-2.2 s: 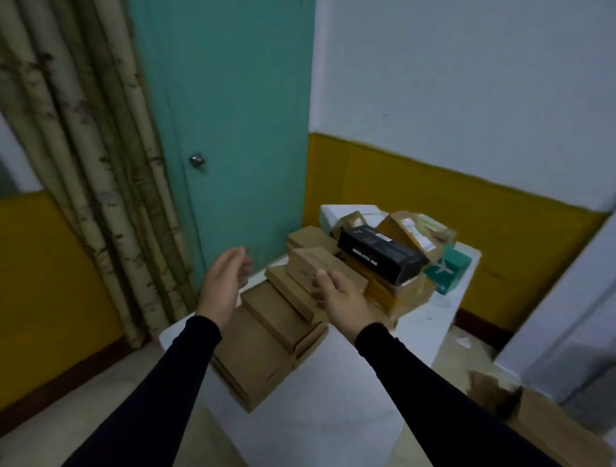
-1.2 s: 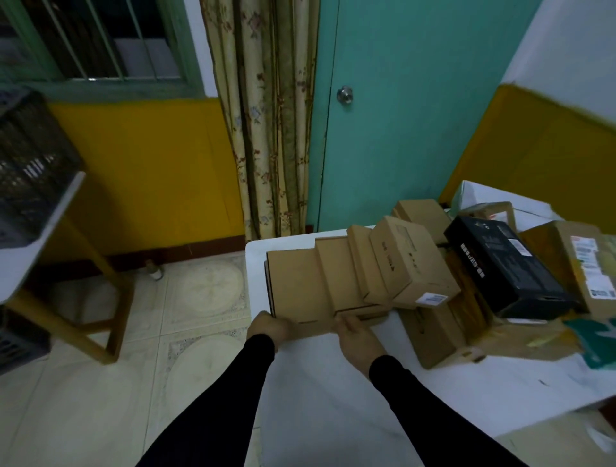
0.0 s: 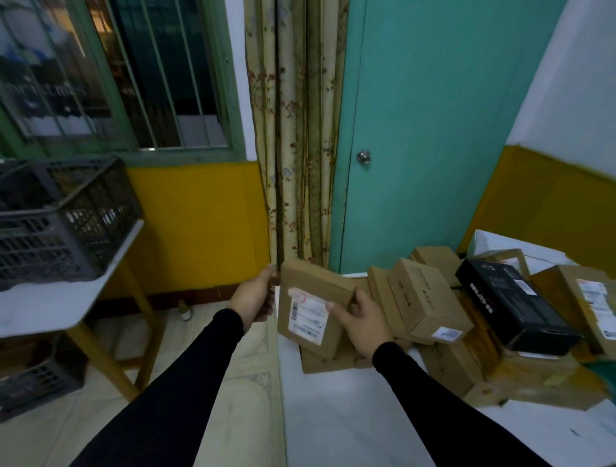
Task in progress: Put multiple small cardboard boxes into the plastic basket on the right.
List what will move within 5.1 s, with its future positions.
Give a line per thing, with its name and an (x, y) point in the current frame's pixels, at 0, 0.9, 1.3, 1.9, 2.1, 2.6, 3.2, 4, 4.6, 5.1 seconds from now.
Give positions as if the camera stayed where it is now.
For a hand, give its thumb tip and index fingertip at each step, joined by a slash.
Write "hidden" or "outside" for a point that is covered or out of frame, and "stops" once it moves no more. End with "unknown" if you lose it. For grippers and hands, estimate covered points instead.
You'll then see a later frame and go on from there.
small flat cardboard box with white label: (314, 308) (320, 248) (285, 261) (300, 270) (303, 259) (252, 266) outside outside outside (21, 225)
left hand: (271, 265)/(277, 289) (290, 287)/(279, 275) (246, 238)/(238, 213) (261, 256)/(250, 232) (267, 271)/(256, 245) (210, 280)/(200, 258) outside outside outside/(2, 187) (21, 222)/(25, 226)
right hand: (326, 302)/(333, 292) (351, 263)/(345, 262) (357, 260)/(363, 258) (335, 262)/(340, 243) (340, 254)/(344, 234) (295, 256)/(295, 240) outside outside (28, 186)/(34, 194) (46, 228)/(60, 235)

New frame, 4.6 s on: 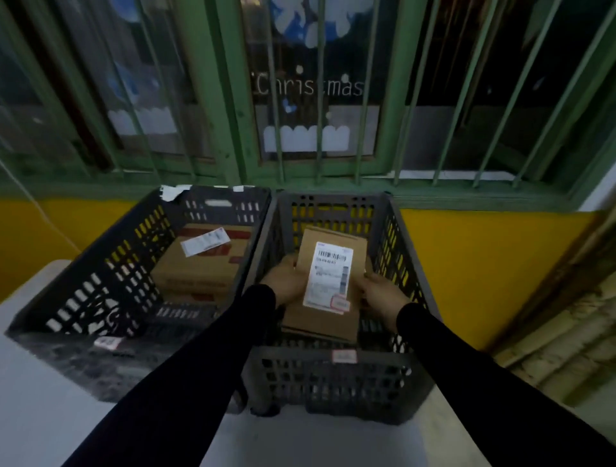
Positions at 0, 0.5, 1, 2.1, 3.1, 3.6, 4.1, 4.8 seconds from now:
small flat cardboard box with white label: (326, 284) (313, 323) (305, 340) (309, 345) (311, 328) hidden hidden hidden
left hand: (311, 269)/(304, 267) (303, 313)/(301, 315) (295, 320)/(290, 324) (313, 335)/(317, 329) (414, 205)/(422, 192) outside unknown
right hand: (348, 275)/(343, 281) (329, 322)/(334, 327) (318, 335)/(322, 339) (337, 302)/(348, 298) (475, 217)/(471, 219) unknown

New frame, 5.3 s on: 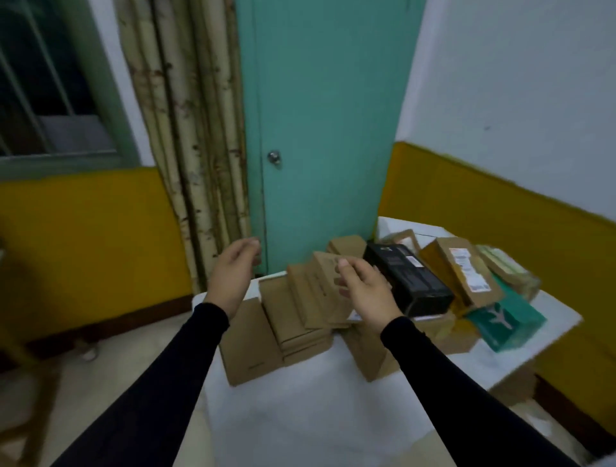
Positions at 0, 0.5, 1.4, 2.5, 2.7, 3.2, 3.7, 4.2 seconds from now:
small flat cardboard box with white label: (250, 342) (250, 342) (229, 320) (240, 264) (237, 261) (244, 258) (140, 309) outside
left hand: (254, 241)/(259, 239) (215, 326)/(209, 328) (199, 315)/(207, 320) (207, 249)/(193, 225) (197, 217)/(179, 211) (200, 215)/(185, 209) (99, 323)/(86, 313) outside
right hand: (339, 260)/(333, 260) (247, 325)/(246, 331) (237, 346)/(231, 319) (285, 226)/(280, 233) (273, 246)/(268, 243) (275, 252)/(272, 233) (180, 294)/(177, 275) outside

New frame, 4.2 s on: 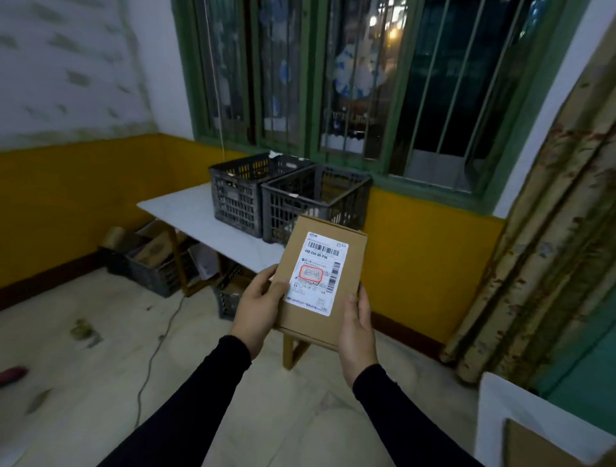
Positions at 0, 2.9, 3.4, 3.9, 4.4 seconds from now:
small flat cardboard box with white label: (320, 281) (312, 212) (312, 212) hidden hidden
left hand: (284, 278)/(285, 263) (313, 205)/(310, 207) (325, 156)/(331, 155) (369, 155)/(381, 156) (569, 279)/(598, 290)
right hand: (351, 293)/(357, 277) (326, 201)/(329, 207) (347, 158)/(352, 162) (399, 180)/(404, 180) (609, 449)/outside

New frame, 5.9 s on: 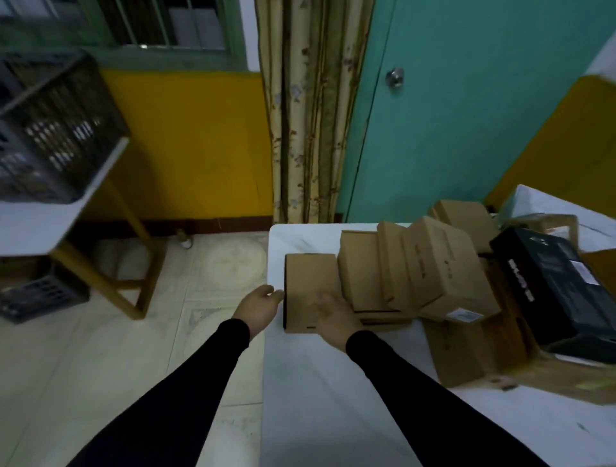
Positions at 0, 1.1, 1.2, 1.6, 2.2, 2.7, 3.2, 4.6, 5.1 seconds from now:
small flat cardboard box with white label: (311, 291) (286, 267) (290, 265) (328, 250) (310, 305) (317, 200) (311, 166) outside outside
left hand: (282, 290)/(274, 288) (251, 201)/(261, 218) (262, 205)/(269, 214) (292, 252)/(289, 216) (293, 260)/(308, 242) (196, 162)/(209, 178) (253, 171)/(253, 151) outside outside
right hand: (314, 302)/(316, 298) (305, 256)/(319, 244) (326, 237)/(340, 227) (398, 207)/(402, 204) (333, 233)/(333, 220) (379, 204)/(364, 196) (361, 197)/(369, 169) outside outside

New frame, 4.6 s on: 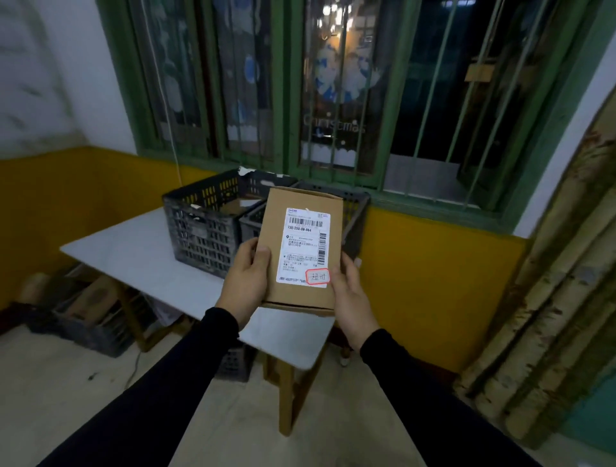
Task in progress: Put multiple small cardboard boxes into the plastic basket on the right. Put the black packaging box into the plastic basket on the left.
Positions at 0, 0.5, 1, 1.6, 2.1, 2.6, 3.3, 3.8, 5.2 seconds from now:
small flat cardboard box with white label: (300, 250) (291, 187) (309, 207) (306, 237) (304, 237) (302, 228) (281, 188) hidden hidden
left hand: (263, 242)/(266, 237) (270, 181)/(274, 181) (296, 205)/(295, 208) (297, 230)/(295, 224) (306, 245)/(305, 234) (306, 229)/(305, 223) (351, 155)/(360, 155) outside unknown
right hand: (333, 261)/(338, 247) (306, 197)/(313, 190) (318, 210)/(319, 213) (314, 238)/(320, 240) (311, 237)/(315, 238) (320, 228)/(322, 230) (390, 172)/(394, 171) outside unknown

